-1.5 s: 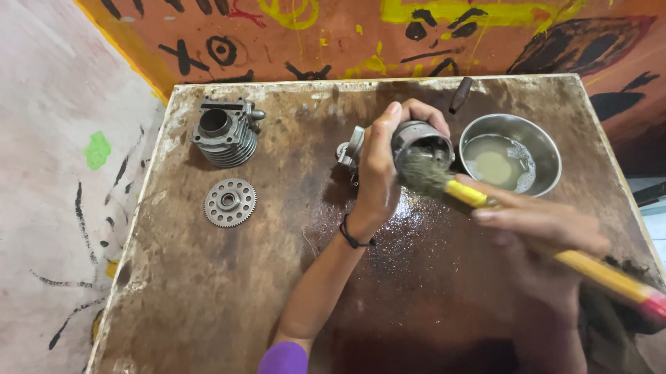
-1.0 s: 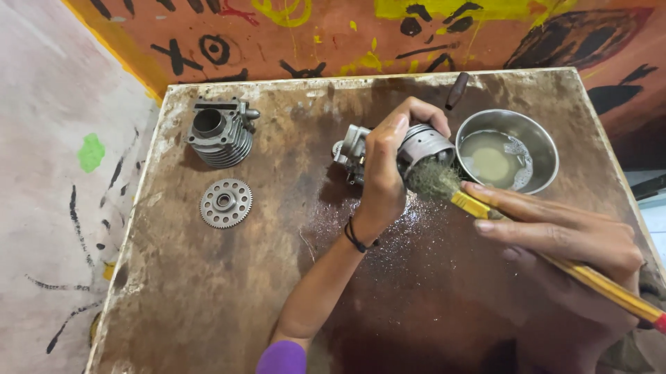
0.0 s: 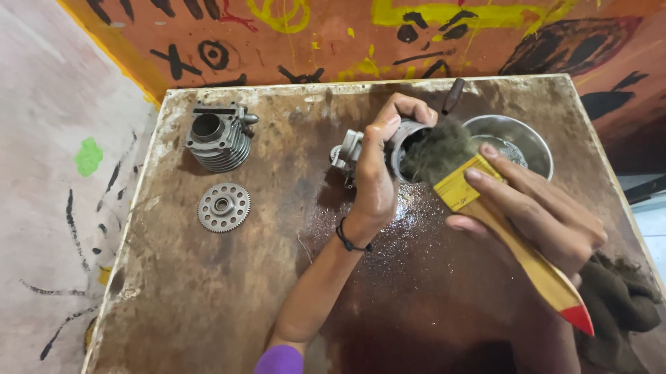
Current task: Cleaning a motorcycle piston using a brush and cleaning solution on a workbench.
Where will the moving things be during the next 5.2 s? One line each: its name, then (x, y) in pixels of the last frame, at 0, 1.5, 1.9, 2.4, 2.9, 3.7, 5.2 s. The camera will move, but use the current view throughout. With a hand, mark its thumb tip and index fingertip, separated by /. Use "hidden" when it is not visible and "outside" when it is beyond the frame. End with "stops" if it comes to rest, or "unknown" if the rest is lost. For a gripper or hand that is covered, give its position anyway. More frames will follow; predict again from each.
silver metal piston: (412, 151) (425, 165) (419, 166) (418, 165) (422, 163) (426, 162) (417, 160)
yellow paintbrush with red tip: (493, 216) (501, 248) (506, 237) (504, 242) (482, 254) (497, 245) (499, 234)
left hand: (392, 120)/(418, 133) (413, 121)/(441, 152) (396, 112)/(429, 149) (393, 112)/(427, 151) (397, 110)/(432, 152) (404, 110)/(441, 153) (393, 104)/(435, 146)
right hand: (449, 210)/(478, 169) (468, 229)/(460, 209) (476, 216)/(472, 199) (464, 234)/(449, 219) (451, 234)/(439, 226) (467, 224)/(454, 223) (462, 217)/(451, 209)

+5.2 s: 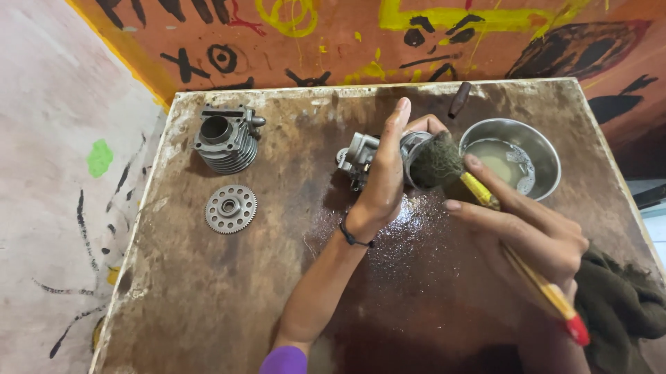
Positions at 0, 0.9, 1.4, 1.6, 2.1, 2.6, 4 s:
yellow paintbrush with red tip: (502, 231) (551, 260) (548, 263) (537, 256) (540, 259) (521, 256) hidden
left hand: (397, 103)/(438, 145) (396, 103)/(438, 149) (414, 116)/(444, 147) (412, 118)/(440, 149) (400, 115)/(433, 146) (401, 112)/(429, 142) (392, 112)/(424, 141)
right hand: (465, 214)/(453, 206) (496, 239)/(480, 231) (488, 245)/(471, 226) (487, 247)/(468, 226) (507, 236)/(487, 209) (591, 214)/(578, 187) unknown

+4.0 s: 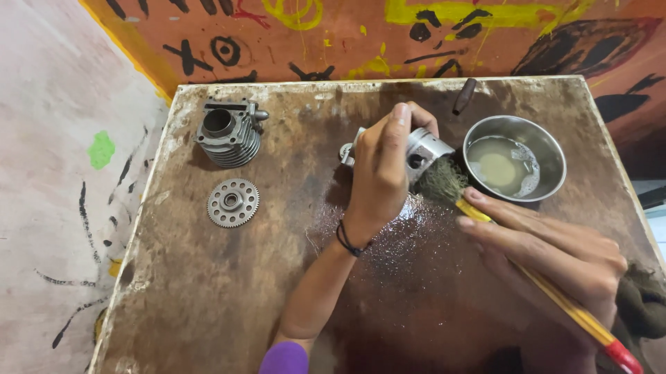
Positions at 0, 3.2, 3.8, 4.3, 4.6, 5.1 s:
yellow paintbrush with red tip: hidden hidden hidden (567, 268) (521, 264) (528, 243)
left hand: (396, 108)/(428, 139) (390, 115)/(431, 147) (392, 116)/(433, 147) (390, 109)/(433, 142) (398, 105)/(445, 140) (404, 107)/(453, 143)

